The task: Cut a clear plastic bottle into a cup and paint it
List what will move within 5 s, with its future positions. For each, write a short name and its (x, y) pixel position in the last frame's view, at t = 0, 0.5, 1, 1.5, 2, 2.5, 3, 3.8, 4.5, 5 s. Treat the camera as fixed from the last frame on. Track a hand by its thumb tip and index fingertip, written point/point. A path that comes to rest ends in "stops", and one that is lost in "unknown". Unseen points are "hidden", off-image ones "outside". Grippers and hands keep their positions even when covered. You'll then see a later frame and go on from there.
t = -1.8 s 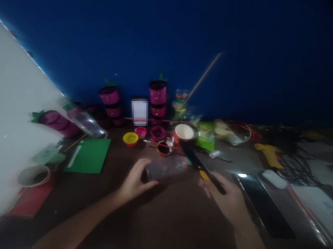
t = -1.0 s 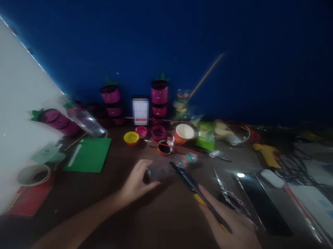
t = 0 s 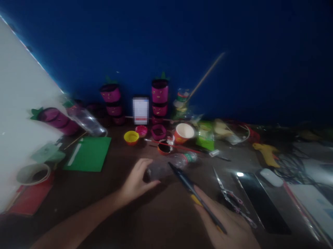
black and yellow utility knife: (196, 195) (197, 193) (196, 192) (195, 190) (195, 190) (196, 189) (192, 177) (188, 169) (183, 165) (180, 163)
right hand: (201, 205)/(194, 185) (203, 204)/(194, 185) (203, 203)/(194, 184) (201, 201)/(192, 183) (201, 198)/(191, 181) (203, 193)/(190, 176) (193, 178)/(183, 166) (187, 170)/(183, 172) (184, 165)/(179, 168) (180, 163)/(177, 165)

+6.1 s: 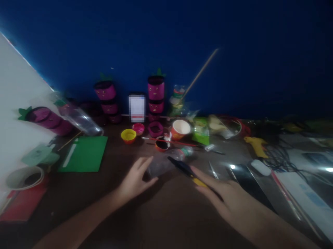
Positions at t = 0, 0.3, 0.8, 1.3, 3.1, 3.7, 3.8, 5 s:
black and yellow utility knife: (194, 176) (187, 172) (182, 166) (180, 165) (209, 143) (216, 156) (216, 155) (219, 148)
black-handled scissors: (215, 174) (215, 174) (215, 174) (215, 174) (215, 174) (215, 174) (215, 174) (223, 185)
right hand: (200, 182)/(188, 167) (193, 179)/(183, 167) (186, 175)/(178, 168) (185, 170)/(179, 167) (220, 144)/(218, 160) (218, 157)/(213, 163) (218, 159)/(212, 161) (225, 195)/(228, 195)

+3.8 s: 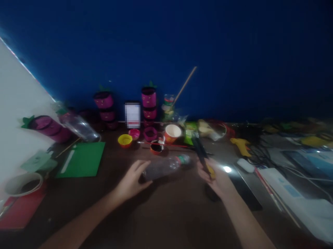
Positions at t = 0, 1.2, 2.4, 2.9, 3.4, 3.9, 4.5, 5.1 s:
black-handled scissors: (210, 191) (210, 182) (213, 191) (182, 191) (183, 189) (182, 191) stops
right hand: (203, 157)/(200, 160) (215, 192)/(217, 192) (208, 191)/(205, 202) (178, 192)/(180, 203) (180, 192)/(183, 205) (180, 194)/(182, 206) (179, 196)/(183, 208) (178, 193)/(183, 207)

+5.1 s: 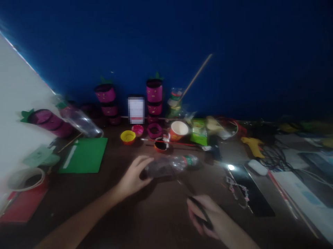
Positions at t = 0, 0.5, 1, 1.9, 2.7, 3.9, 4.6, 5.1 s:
black-handled scissors: (190, 196) (185, 185) (179, 181) (180, 184) (182, 185) (181, 185) (178, 185) (178, 186)
left hand: (149, 176)/(154, 160) (150, 177)/(155, 163) (152, 180)/(156, 163) (150, 178)/(156, 164) (150, 179)/(157, 165) (156, 187)/(157, 165) (157, 184)/(160, 168) (156, 182)/(160, 167)
right hand: (184, 196)/(189, 211) (179, 180)/(185, 197) (173, 178)/(178, 192) (174, 183)/(184, 197) (175, 184)/(188, 199) (174, 187)/(187, 202) (170, 185)/(178, 201) (171, 188)/(183, 204)

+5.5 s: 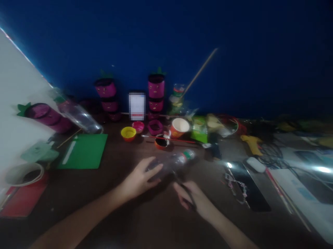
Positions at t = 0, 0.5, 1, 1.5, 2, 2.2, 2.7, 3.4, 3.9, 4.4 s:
right hand: (173, 183)/(181, 200) (172, 181)/(183, 201) (172, 180)/(182, 197) (174, 173)/(183, 195) (177, 171)/(186, 189) (177, 173)/(186, 192) (173, 174)/(180, 195) (171, 178)/(184, 198) (171, 180)/(182, 196) (178, 173)/(185, 193)

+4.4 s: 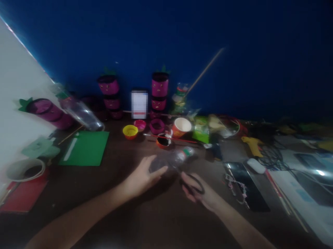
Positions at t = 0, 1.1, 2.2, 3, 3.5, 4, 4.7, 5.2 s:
right hand: (180, 172)/(186, 192) (178, 175)/(186, 192) (172, 176)/(183, 194) (174, 178)/(186, 196) (174, 177)/(188, 194) (173, 173)/(192, 194) stops

